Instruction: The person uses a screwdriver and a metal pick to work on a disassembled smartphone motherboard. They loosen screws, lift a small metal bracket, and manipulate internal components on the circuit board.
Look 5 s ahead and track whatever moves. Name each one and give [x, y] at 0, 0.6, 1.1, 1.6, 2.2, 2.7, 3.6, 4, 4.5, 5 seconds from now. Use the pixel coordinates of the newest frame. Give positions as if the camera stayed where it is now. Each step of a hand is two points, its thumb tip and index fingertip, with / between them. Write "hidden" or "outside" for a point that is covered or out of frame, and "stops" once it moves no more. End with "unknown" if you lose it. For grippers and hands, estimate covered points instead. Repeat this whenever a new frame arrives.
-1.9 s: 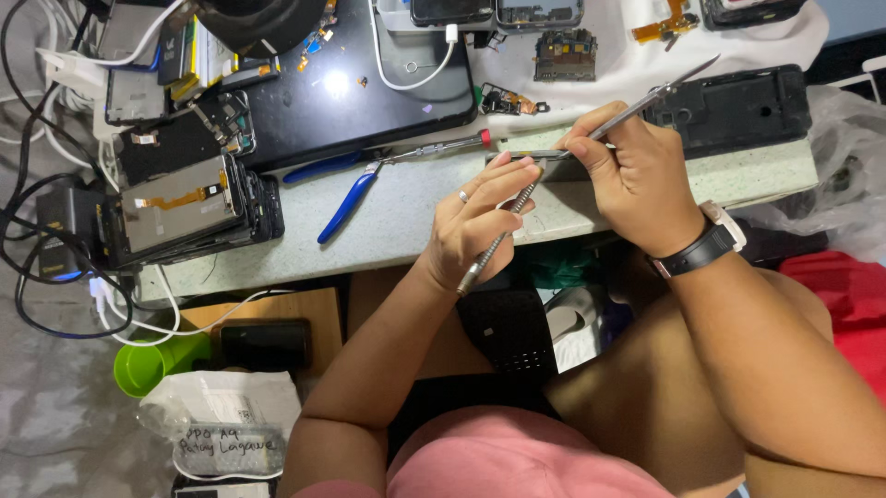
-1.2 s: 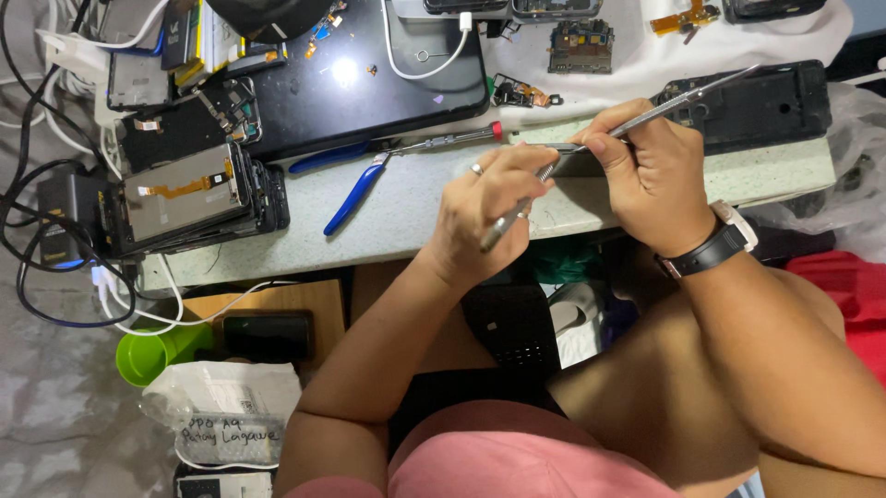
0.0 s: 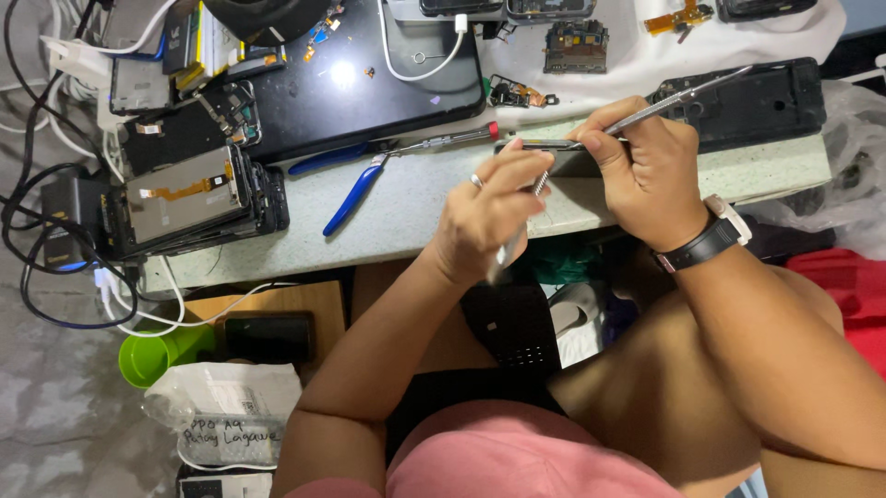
silver knurled precision screwdriver: [519, 225] [496, 211] [503, 223] [518, 214] [513, 147] [512, 144] [513, 147] [520, 154] [485, 185] [497, 220]
long double-ended metal pick: [658, 107] [660, 107] [663, 100] [666, 123] [663, 139] [706, 132] [642, 148] [646, 130] [647, 117] [644, 104]
left hand: [538, 191]/[532, 197] [538, 180]/[517, 178] [542, 191]/[524, 194] [538, 181]/[535, 181] [544, 152]/[526, 137] [540, 150]/[522, 134] [542, 153]/[527, 131] [540, 161]/[533, 144] [523, 173]/[506, 171] [524, 188]/[507, 196]
right hand: [585, 130]/[590, 130] [586, 129]/[594, 135] [587, 122]/[594, 129] [592, 128]/[599, 133] [591, 140]/[596, 139] [630, 138]/[628, 131] [575, 144]/[583, 147] [583, 138]/[592, 135] [584, 131]/[596, 128] [579, 124]/[593, 124]

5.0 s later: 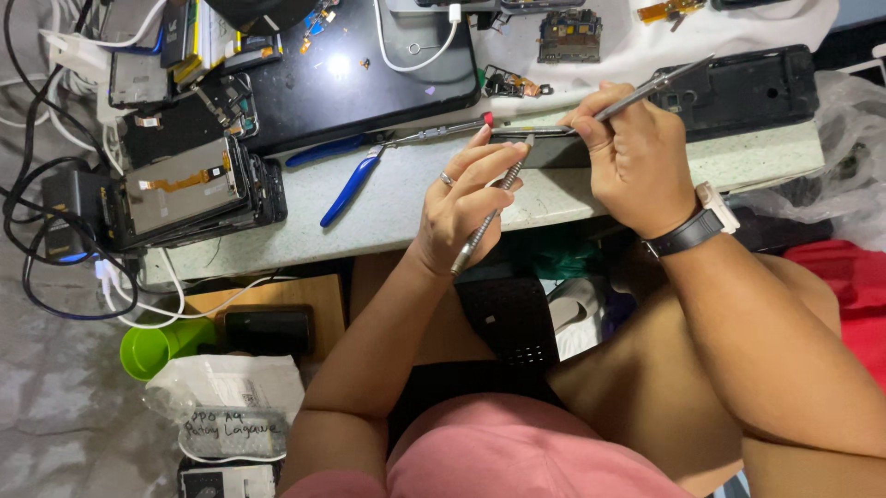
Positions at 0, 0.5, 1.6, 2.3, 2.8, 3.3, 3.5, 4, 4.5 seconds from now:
silver knurled precision screwdriver: [493, 212] [508, 218] [480, 199] [495, 205] [509, 215] [485, 148] [493, 166] [487, 144] [445, 177]
long double-ended metal pick: [638, 95] [644, 102] [651, 97] [650, 110] [651, 104] [653, 114] [652, 114] [652, 122] [647, 113]
left hand: [520, 180]/[502, 188] [523, 190]/[518, 195] [519, 175]/[493, 175] [507, 172]/[511, 177] [522, 194]/[520, 192] [518, 144]/[499, 133] [515, 145]/[520, 140] [515, 145]/[499, 136] [495, 157]/[468, 152]

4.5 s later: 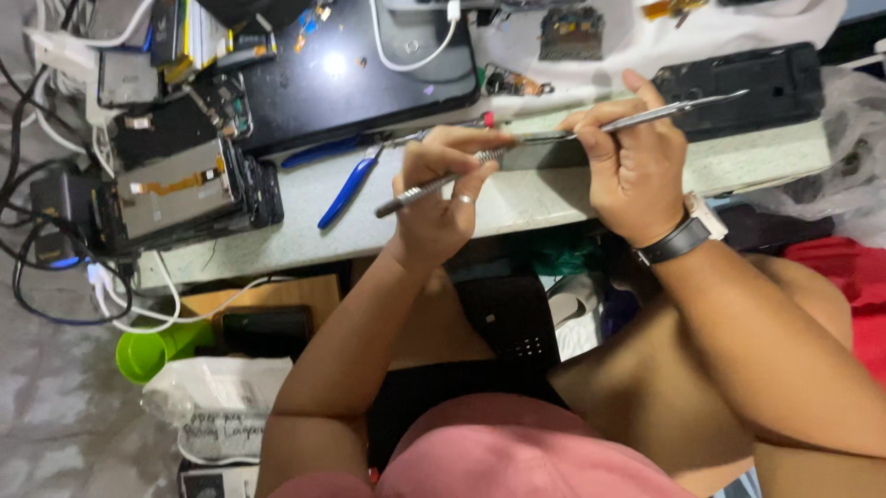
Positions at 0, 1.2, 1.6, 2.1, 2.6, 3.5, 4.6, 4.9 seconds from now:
silver knurled precision screwdriver: [443, 181] [495, 190] [523, 232] [481, 142] [505, 210] [487, 150] [476, 142] [480, 129]
long double-ended metal pick: [648, 115] [645, 128] [645, 124] [641, 133] [650, 126] [673, 125] [639, 131] [633, 117]
left hand: [494, 160]/[466, 156] [510, 167]/[516, 165] [531, 195]/[528, 199] [515, 144]/[498, 133] [511, 173]/[525, 169] [516, 152]/[510, 148] [509, 150]/[494, 130] [511, 149]/[494, 125]
right hand: [583, 125]/[589, 128] [580, 127]/[588, 129] [577, 126]/[588, 128] [578, 129]/[586, 133] [582, 124]/[590, 128] [598, 125]/[595, 133] [562, 140]/[561, 143] [557, 138]/[556, 142]

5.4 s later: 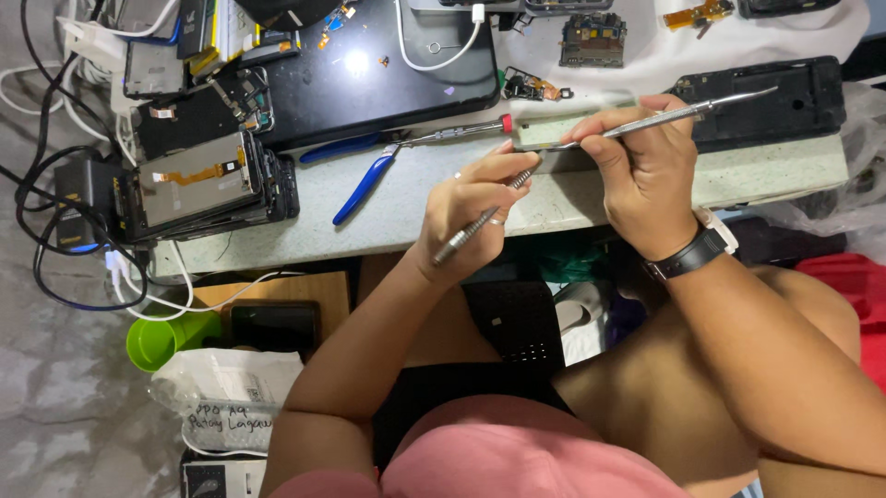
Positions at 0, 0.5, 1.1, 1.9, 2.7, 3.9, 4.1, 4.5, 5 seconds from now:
silver knurled precision screwdriver: [485, 219] [494, 226] [527, 246] [525, 244] [495, 135] [479, 172] [462, 147] [489, 224] [515, 237]
long double-ended metal pick: [663, 118] [669, 120] [665, 124] [659, 126] [662, 143] [657, 160] [659, 135] [654, 127] [654, 117]
left hand: [524, 183]/[508, 185] [527, 189]/[512, 195] [534, 202]/[535, 212] [536, 203]/[539, 203] [531, 152]/[513, 127] [518, 167]/[509, 157] [510, 148]/[493, 137] [527, 187]/[511, 191] [532, 196]/[527, 206]
right hand: [586, 133]/[586, 136] [588, 132]/[592, 141] [584, 131]/[582, 140] [582, 130]/[585, 135] [583, 157]/[587, 153] [583, 154]/[594, 151] [585, 139]/[594, 143] [578, 139]/[592, 141] [577, 133]/[594, 136]

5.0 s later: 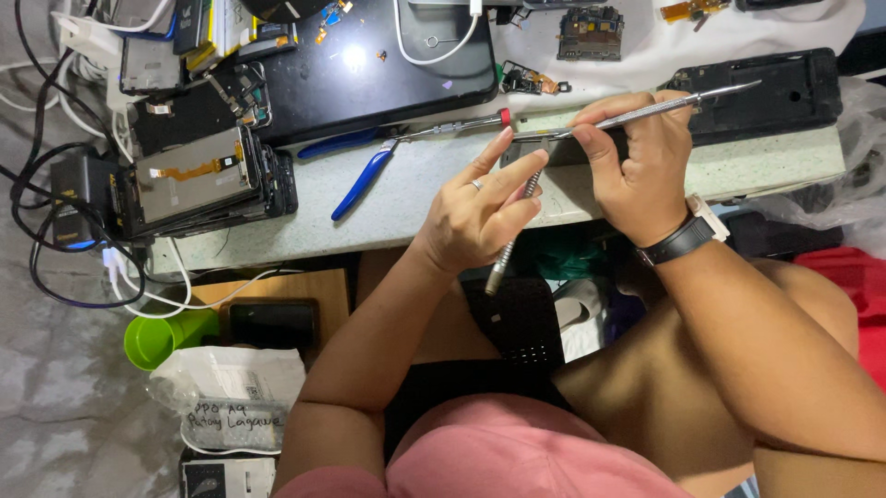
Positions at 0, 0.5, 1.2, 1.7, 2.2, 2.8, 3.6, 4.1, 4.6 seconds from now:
silver knurled precision screwdriver: [514, 231] [527, 222] [486, 185] [502, 212] [487, 209] [492, 190] [503, 209] [504, 196] [531, 131]
long double-ended metal pick: [653, 109] [652, 113] [656, 110] [654, 113] [657, 114] [656, 131] [660, 132] [677, 127] [667, 115]
left hand: [531, 189]/[526, 200] [536, 180]/[538, 182] [524, 160]/[522, 153] [523, 170]/[523, 183] [515, 176]/[503, 180] [516, 170]/[517, 161] [526, 172]/[524, 169] [541, 173]/[532, 168] [561, 138]/[542, 118]
right hand: [576, 126]/[593, 129] [578, 121]/[594, 125] [581, 120]/[595, 122] [579, 120]/[592, 123] [580, 121]/[594, 125] [584, 128]/[597, 128] [592, 126]/[609, 129] [603, 121]/[621, 127] [593, 126]/[618, 126]

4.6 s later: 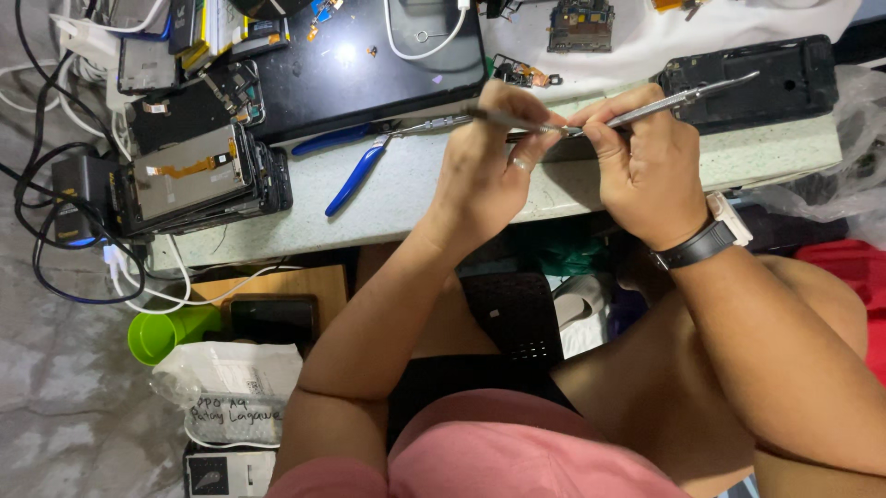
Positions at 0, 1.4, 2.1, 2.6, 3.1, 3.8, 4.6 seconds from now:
silver knurled precision screwdriver: [521, 123] [514, 120] [488, 118] [485, 110] [491, 109] [488, 162] [515, 190]
long double-ended metal pick: [659, 105] [693, 99] [587, 95] [610, 79] [688, 53] [685, 52] [681, 51]
thin opened smartphone body: [574, 142] [584, 136] [544, 126] [554, 124] [578, 122] stops
left hand: [552, 130]/[532, 109] [554, 131]/[535, 109] [531, 118]/[517, 103] [527, 120]/[510, 100] [529, 114]/[509, 92] [526, 136]/[510, 137] [534, 152]/[528, 160]
right hand: [584, 117]/[610, 117] [605, 113]/[624, 113] [547, 106]/[565, 101] [568, 96]/[588, 88] [603, 83]/[616, 93] [615, 71]/[624, 74] [609, 74]/[617, 80]

